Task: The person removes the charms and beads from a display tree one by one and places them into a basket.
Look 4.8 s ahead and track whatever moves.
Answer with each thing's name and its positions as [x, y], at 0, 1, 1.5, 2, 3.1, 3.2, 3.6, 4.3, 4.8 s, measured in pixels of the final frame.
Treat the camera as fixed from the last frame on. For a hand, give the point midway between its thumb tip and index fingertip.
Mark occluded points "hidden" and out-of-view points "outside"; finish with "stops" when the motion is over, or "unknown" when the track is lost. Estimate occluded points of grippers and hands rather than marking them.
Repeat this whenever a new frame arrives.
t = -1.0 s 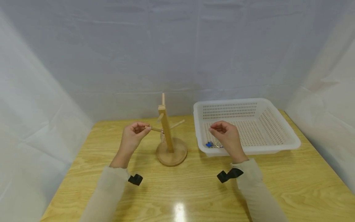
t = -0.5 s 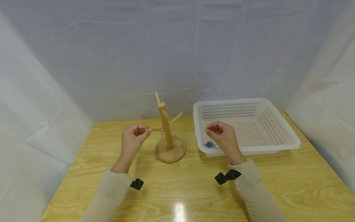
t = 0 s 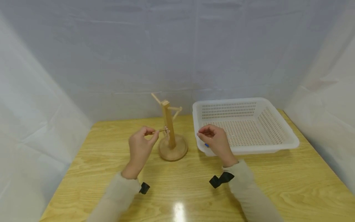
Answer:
left hand: [153, 131] [150, 121] [146, 99] [150, 97] [150, 101] stops
right hand: [193, 132] [179, 139] [168, 141] [166, 138] stops

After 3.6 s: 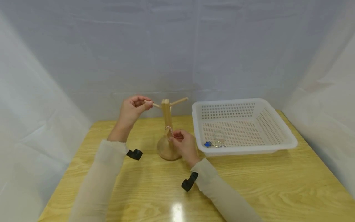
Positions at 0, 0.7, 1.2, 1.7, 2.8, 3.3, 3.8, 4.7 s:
pale clear bead charm: [169, 132] [169, 132] [169, 133] [169, 134] [167, 136] [166, 138] [171, 140] [188, 138]
right hand: [167, 135] [169, 136] [167, 136] [166, 135] [166, 134] [166, 134] [167, 134] [185, 132]

